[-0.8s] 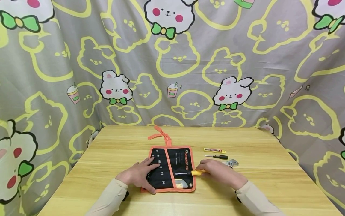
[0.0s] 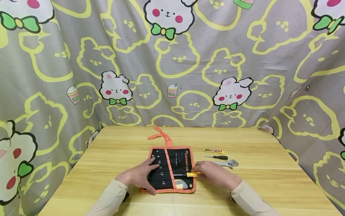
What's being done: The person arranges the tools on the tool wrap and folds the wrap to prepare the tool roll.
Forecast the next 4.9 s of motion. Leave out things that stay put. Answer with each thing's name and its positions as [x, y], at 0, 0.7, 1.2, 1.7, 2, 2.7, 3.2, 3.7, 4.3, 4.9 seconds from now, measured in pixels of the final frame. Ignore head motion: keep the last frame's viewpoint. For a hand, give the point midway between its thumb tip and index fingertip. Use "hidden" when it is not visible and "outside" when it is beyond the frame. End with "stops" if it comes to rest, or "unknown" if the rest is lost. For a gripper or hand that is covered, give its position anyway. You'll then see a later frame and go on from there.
yellow-handled screwdriver: [190, 175] [183, 175] [182, 175] [181, 175] [182, 175] [182, 174] [178, 174] stops
right hand: [194, 178] [187, 178] [185, 178] [184, 178] [188, 177] [189, 177] [184, 177] stops

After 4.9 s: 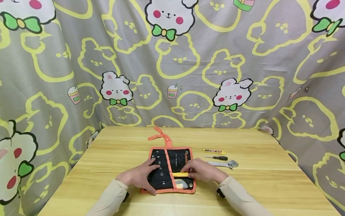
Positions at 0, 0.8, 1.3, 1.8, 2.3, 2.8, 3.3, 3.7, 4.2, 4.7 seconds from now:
right hand: [184, 176] [176, 177] [174, 175] [174, 175] [180, 172] [199, 167] [217, 164] [224, 165] [223, 169] [223, 169]

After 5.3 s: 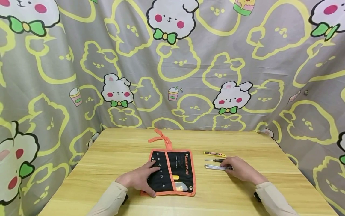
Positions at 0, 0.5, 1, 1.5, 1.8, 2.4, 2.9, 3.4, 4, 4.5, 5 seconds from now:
silver adjustable wrench: [222, 168] [221, 169] [217, 168] [204, 164] [194, 166] [185, 170] stops
right hand: [224, 171] [224, 174] [220, 171] [208, 165] [199, 168] [190, 173] [190, 173] [188, 174] [186, 173] [200, 170] [199, 173]

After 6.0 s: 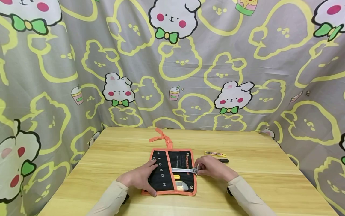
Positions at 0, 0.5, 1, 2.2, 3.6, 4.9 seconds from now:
silver adjustable wrench: [185, 170] [184, 171] [184, 170] [183, 170] [181, 170] [178, 170]
right hand: [196, 172] [194, 172] [197, 172] [193, 169] [191, 170] [185, 170]

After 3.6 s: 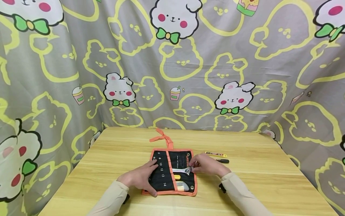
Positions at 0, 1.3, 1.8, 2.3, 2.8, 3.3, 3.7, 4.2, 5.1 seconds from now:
right hand: [191, 171] [186, 170] [185, 169] [182, 169] [180, 169] [178, 169] [178, 169] [182, 166] [201, 161]

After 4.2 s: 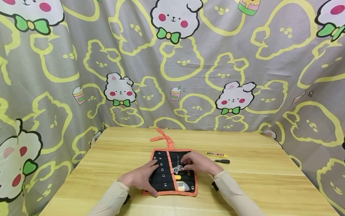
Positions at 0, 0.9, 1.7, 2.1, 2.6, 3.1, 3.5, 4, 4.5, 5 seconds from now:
small black-handled screwdriver: [220, 161] [220, 161] [220, 161] [219, 161] [219, 161] [219, 161] [218, 160] [216, 158] [208, 156] [198, 156]
right hand: [183, 167] [201, 161] [219, 159] [222, 160] [223, 162] [223, 164] [222, 163] [220, 160] [212, 158] [202, 157]

